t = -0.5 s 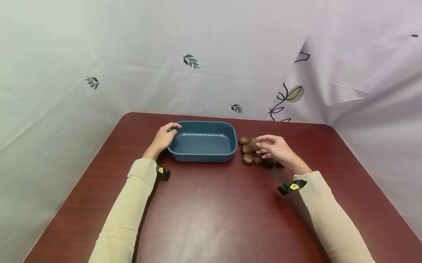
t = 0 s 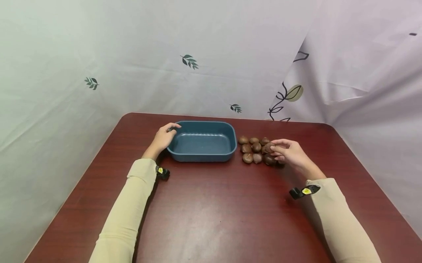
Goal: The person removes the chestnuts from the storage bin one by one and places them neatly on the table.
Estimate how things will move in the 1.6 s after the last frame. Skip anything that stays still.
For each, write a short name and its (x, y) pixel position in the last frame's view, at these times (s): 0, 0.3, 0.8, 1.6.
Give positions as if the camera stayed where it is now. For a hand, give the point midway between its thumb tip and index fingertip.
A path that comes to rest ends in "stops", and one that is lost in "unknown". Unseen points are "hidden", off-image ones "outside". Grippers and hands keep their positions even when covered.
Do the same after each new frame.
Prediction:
brown chestnut: (269, 148) (279, 149) (289, 153) hidden
right hand: (269, 146) (279, 148) (290, 152) unknown

